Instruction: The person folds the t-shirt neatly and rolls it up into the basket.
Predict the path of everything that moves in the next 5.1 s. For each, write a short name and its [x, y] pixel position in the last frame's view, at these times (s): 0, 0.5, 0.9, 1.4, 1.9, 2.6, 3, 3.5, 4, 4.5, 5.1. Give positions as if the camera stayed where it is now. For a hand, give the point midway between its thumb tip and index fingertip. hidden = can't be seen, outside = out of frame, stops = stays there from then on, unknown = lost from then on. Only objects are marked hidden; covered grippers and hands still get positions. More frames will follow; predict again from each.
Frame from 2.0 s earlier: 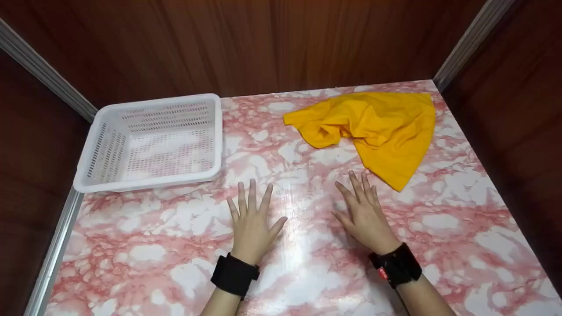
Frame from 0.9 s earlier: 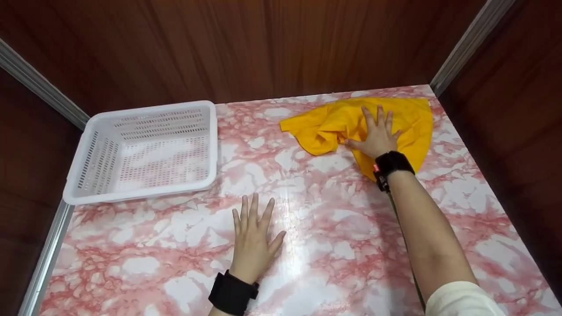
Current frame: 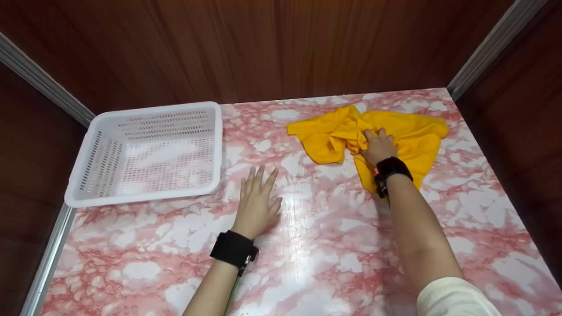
yellow t-shirt: [373, 140] [367, 151] [354, 166] [323, 188] [329, 204] [330, 203] [331, 201] [328, 201] [337, 200] [346, 200] [346, 200]
left hand: [284, 183] [283, 190] [277, 198] [282, 227] [259, 239] [254, 197] [260, 195] [248, 181] [236, 180] [233, 174] [274, 227]
right hand: [365, 139] [363, 145] [355, 150] [333, 174] [353, 196] [388, 175] [383, 175] [387, 174] [409, 172] [418, 167] [431, 193]

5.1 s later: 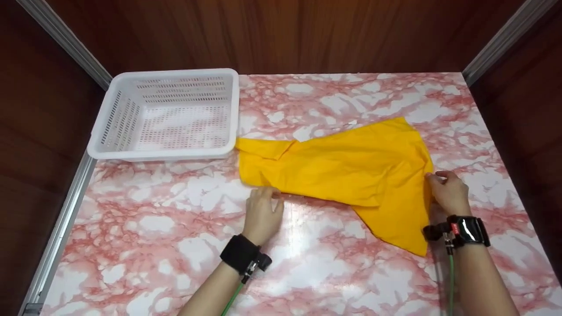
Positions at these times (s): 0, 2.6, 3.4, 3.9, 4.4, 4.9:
yellow t-shirt: [353, 174] [355, 159] [342, 170] [336, 181] stops
left hand: [284, 190] [294, 151] [254, 183] [254, 215] [248, 161] [261, 134]
right hand: [436, 170] [429, 151] [432, 152] [425, 163] [430, 151] [420, 137]

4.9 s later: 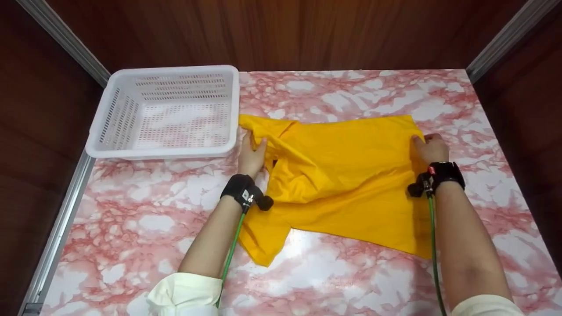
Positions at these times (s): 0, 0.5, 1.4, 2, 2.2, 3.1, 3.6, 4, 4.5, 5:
yellow t-shirt: [338, 180] [337, 173] [332, 158] [331, 157] [329, 154] [326, 144] [324, 139] [325, 140] [328, 136] [330, 130]
left hand: [261, 132] [267, 124] [272, 116] [308, 145] [303, 146] [300, 135] [291, 130] [270, 135] [254, 173] [283, 150]
right hand: [423, 135] [421, 120] [403, 103] [380, 156] [378, 157] [377, 147] [377, 143] [387, 140] [413, 169] [412, 171]

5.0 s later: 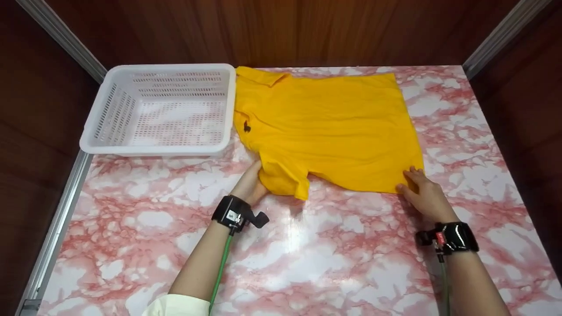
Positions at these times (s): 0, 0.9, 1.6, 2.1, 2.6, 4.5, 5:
yellow t-shirt: [325, 132] [322, 139] [319, 141] [319, 141] [321, 148] [325, 137] [326, 137]
left hand: [278, 150] [244, 163] [254, 239] unknown
right hand: [405, 175] [406, 176] [418, 191] [418, 190] [425, 191] [418, 130] [382, 147]

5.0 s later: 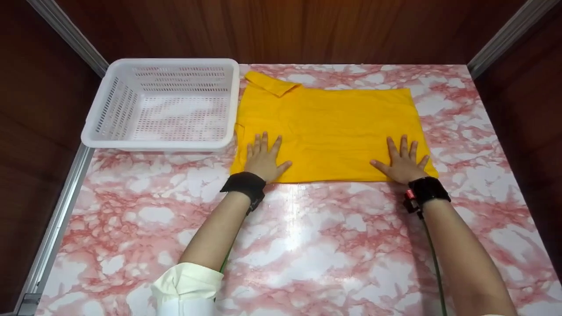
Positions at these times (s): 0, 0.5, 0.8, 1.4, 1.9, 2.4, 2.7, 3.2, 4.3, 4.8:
yellow t-shirt: [329, 135] [327, 139] [328, 144] [328, 161] [329, 167] [330, 167] [330, 167] [328, 166] [332, 168] [335, 166]
right hand: [385, 145] [384, 151] [385, 157] [386, 176] [389, 180] [400, 153] [406, 132] [405, 127] [408, 120] [417, 110]

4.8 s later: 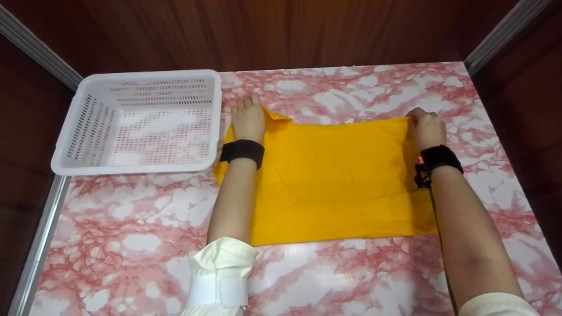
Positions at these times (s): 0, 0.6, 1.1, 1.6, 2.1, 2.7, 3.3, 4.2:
yellow t-shirt: [329, 179] [334, 179] [330, 192] [330, 196] [328, 194] stops
left hand: [260, 100] [263, 98] [259, 149] [269, 192] [287, 200] [292, 206] [269, 205] [299, 203]
right hand: [415, 115] [426, 117] [439, 144] [416, 162] [369, 169] [368, 170] [368, 171] [368, 179]

